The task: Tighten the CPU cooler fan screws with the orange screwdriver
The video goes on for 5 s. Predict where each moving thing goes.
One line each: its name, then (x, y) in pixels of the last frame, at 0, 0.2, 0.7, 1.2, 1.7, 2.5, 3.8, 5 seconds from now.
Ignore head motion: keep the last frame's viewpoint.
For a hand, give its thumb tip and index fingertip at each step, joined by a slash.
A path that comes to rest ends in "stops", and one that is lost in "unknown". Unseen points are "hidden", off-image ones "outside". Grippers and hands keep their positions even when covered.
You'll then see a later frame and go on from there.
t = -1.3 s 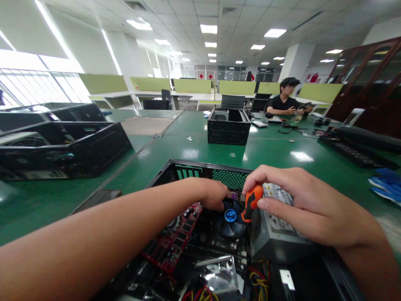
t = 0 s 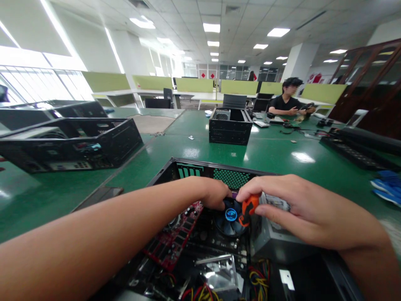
orange and black screwdriver: (247, 210) (253, 196) (255, 185) (255, 185) (254, 183) (248, 207) (257, 181) (253, 203)
right hand: (256, 211)/(238, 209) (262, 190)/(244, 184) (261, 178)/(247, 174) (256, 181)/(249, 177) (258, 179)/(246, 172) (257, 206)/(240, 202) (264, 176)/(252, 173) (262, 198)/(246, 193)

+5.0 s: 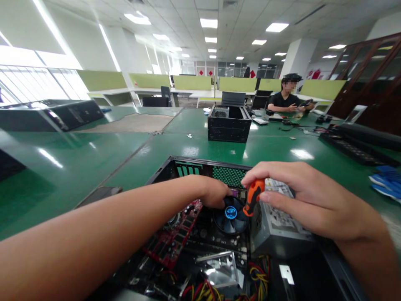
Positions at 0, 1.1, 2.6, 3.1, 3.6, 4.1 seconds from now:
orange and black screwdriver: (251, 200) (249, 201) (253, 180) (256, 186) (252, 191) (248, 205)
right hand: (261, 194)/(244, 189) (259, 198)/(241, 191) (258, 175)/(245, 169) (262, 183)/(251, 182) (260, 186)/(243, 179) (253, 203)/(236, 199)

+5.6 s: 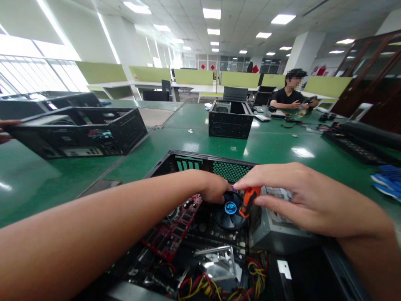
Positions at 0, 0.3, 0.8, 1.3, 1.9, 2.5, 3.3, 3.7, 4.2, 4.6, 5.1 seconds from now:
orange and black screwdriver: (247, 203) (254, 187) (256, 176) (256, 178) (255, 175) (249, 201) (247, 206) (257, 175) (255, 179) (257, 176) (249, 198)
left hand: (222, 203)/(227, 203) (223, 202)/(229, 200) (223, 203)/(230, 198) (223, 203)/(230, 197) (223, 203)/(231, 196) (223, 202)/(227, 200) (222, 204)/(228, 202) (223, 204)/(230, 201) (222, 204)/(233, 198) (223, 203)/(230, 197) (225, 201)/(230, 200)
right hand: (253, 202)/(235, 197) (263, 186)/(250, 180) (262, 170)/(248, 165) (256, 172)/(249, 169) (262, 168)/(250, 162) (260, 195)/(239, 192) (258, 200)/(234, 192) (265, 167)/(251, 164) (260, 171)/(246, 168) (260, 171)/(247, 168) (261, 189)/(246, 189)

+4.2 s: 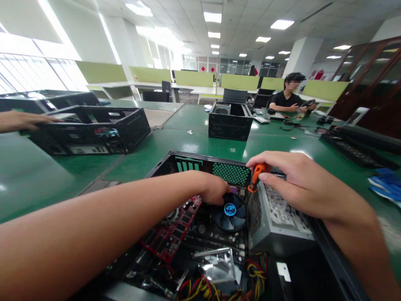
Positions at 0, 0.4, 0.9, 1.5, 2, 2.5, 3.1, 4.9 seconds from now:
orange and black screwdriver: (255, 180) (256, 178) (249, 199) (250, 205) (252, 202) (263, 171) (257, 177) (256, 178)
left hand: (221, 205)/(232, 199) (222, 204)/(229, 199) (224, 203)/(229, 202) (222, 202)/(230, 197) (211, 192)/(224, 191) (228, 188)/(228, 190) (223, 201)/(232, 196) (215, 204)/(221, 201)
right hand: (260, 173)/(245, 170) (260, 172)/(247, 169) (261, 190)/(246, 190) (250, 208)/(245, 201) (256, 201)/(250, 195) (272, 169)/(262, 162) (266, 174)/(256, 175) (264, 176)/(253, 176)

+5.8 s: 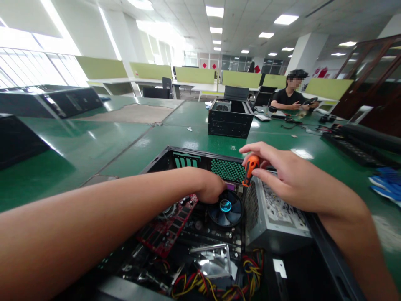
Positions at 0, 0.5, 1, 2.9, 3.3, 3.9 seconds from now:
orange and black screwdriver: (249, 172) (249, 172) (244, 197) (253, 171) stops
left hand: (216, 198)/(223, 194) (216, 200)/(224, 195) (217, 199)/(218, 202) (217, 200)/(222, 198) unknown
right hand: (255, 169)/(240, 157) (255, 170)/(240, 159) (253, 194)/(240, 194) (264, 166)/(250, 158) (260, 164)/(245, 158) (257, 167)/(244, 165)

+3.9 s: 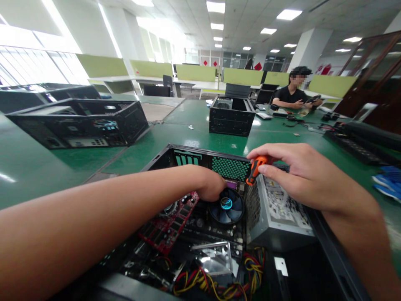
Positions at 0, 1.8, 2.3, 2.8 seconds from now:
orange and black screwdriver: (254, 172) (251, 172) (250, 171) (247, 192)
right hand: (259, 166)/(245, 163) (257, 166)/(243, 159) (257, 167)/(241, 160) (259, 187)/(243, 183)

